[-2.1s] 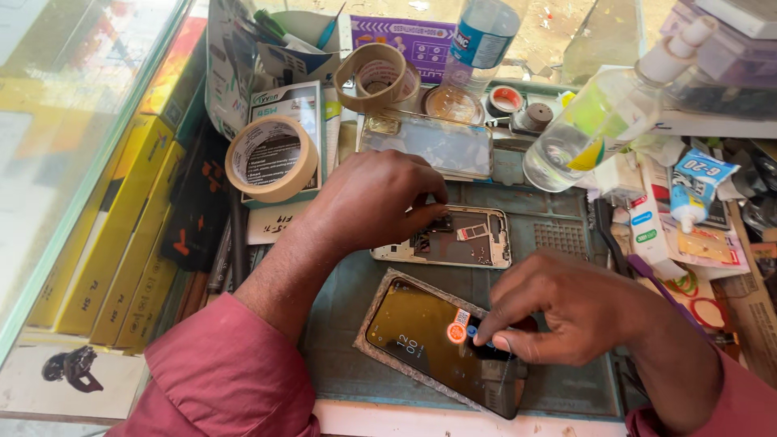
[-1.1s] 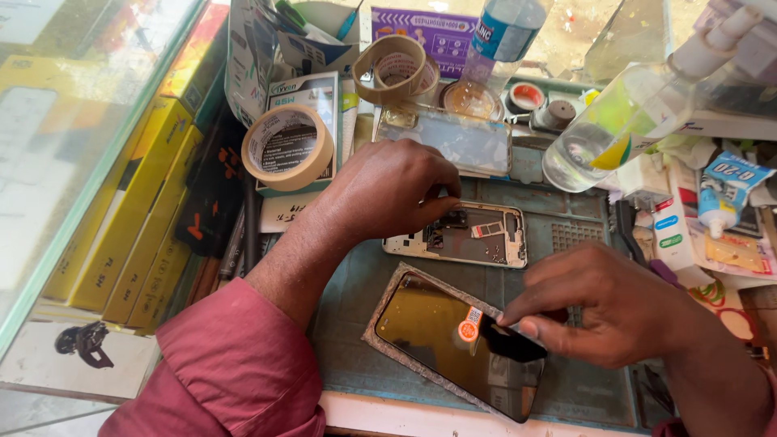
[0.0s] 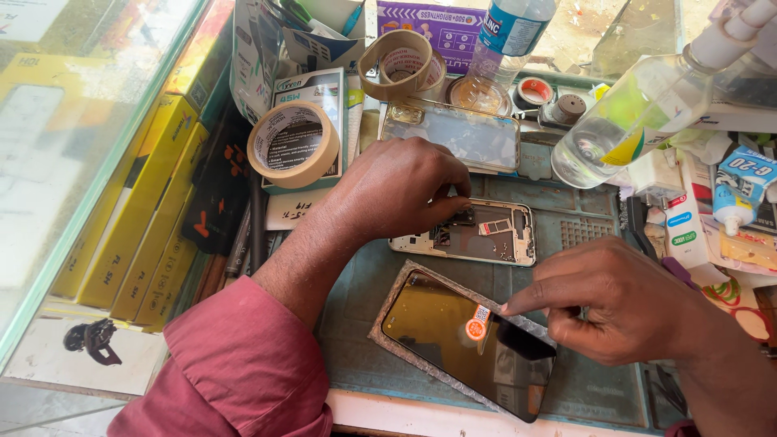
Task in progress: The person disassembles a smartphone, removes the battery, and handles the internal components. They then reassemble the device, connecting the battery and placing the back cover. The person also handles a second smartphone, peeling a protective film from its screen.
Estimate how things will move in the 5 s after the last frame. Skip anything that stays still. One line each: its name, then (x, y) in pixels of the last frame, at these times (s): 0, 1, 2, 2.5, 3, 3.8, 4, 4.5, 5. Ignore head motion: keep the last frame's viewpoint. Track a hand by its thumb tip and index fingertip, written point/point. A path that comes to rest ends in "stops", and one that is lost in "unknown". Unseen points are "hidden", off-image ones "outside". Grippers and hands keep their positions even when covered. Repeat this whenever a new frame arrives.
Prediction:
left hand: (456, 204)/(456, 194) (460, 203)/(451, 195) (465, 206)/(459, 197) (464, 207)/(460, 198) (466, 210)/(460, 199) (466, 213)/(462, 202) (469, 213)/(462, 202) stops
right hand: (558, 315)/(513, 313) (535, 334)/(512, 325) (538, 343)/(514, 334) (540, 342)/(518, 330) (538, 343)/(518, 329) (540, 346)/(512, 329) stops

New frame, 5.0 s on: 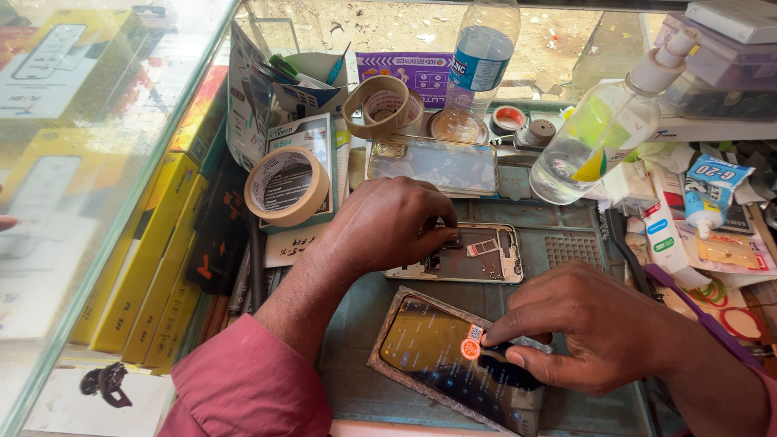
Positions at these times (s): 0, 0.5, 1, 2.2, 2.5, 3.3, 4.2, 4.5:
right hand: (523, 362)/(495, 345) (520, 360)/(492, 341) (517, 360)/(492, 343) (520, 359)/(490, 343) (535, 352)/(504, 349) (548, 364)/(568, 354) (520, 377)/(545, 354) (517, 358)/(500, 355)

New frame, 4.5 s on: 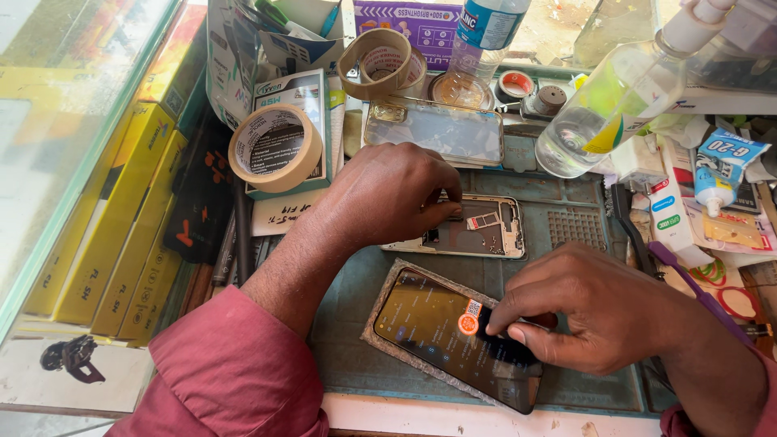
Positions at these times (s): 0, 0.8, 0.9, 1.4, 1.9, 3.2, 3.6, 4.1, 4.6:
right hand: (523, 338)/(505, 334) (512, 349)/(482, 339) (505, 357)/(473, 344) (489, 351)/(458, 333) (509, 355)/(474, 345) (514, 373)/(485, 367) (516, 356)/(490, 348) (528, 342)/(509, 336) (526, 379)/(503, 373)

